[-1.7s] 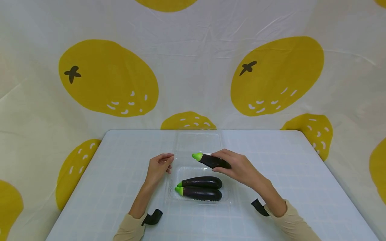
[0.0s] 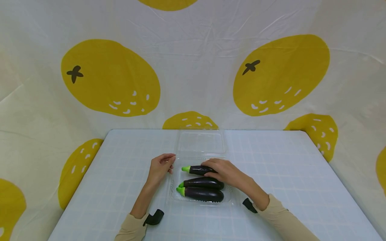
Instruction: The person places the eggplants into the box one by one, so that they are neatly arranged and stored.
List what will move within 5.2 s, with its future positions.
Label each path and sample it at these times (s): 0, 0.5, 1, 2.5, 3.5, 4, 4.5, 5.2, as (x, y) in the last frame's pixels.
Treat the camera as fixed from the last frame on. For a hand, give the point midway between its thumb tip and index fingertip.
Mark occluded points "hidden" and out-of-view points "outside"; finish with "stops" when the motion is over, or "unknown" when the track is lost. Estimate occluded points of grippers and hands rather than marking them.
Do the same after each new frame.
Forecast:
clear plastic clamshell box: (201, 169) (201, 169) (201, 169) (201, 169) (202, 162) stops
left hand: (174, 158) (174, 158) (174, 158) (176, 150) stops
right hand: (203, 172) (204, 172) (209, 171) (226, 149) (228, 146) (230, 144) (230, 144) (232, 147)

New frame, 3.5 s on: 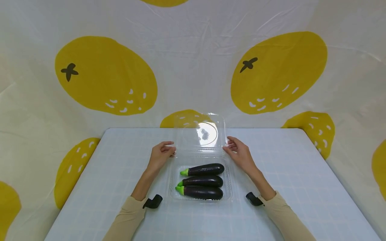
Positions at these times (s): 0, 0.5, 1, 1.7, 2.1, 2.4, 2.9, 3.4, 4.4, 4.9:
clear plastic clamshell box: (200, 161) (200, 157) (200, 157) (201, 159) (201, 161) (201, 165) (201, 171) (201, 175) stops
left hand: (173, 147) (174, 146) (173, 147) (172, 146) (170, 146) (169, 147) (167, 151) (168, 156) (168, 168) (167, 179)
right hand: (225, 144) (227, 142) (228, 142) (230, 145) (231, 148) (232, 151) (233, 158) (234, 160) (233, 173) (235, 183)

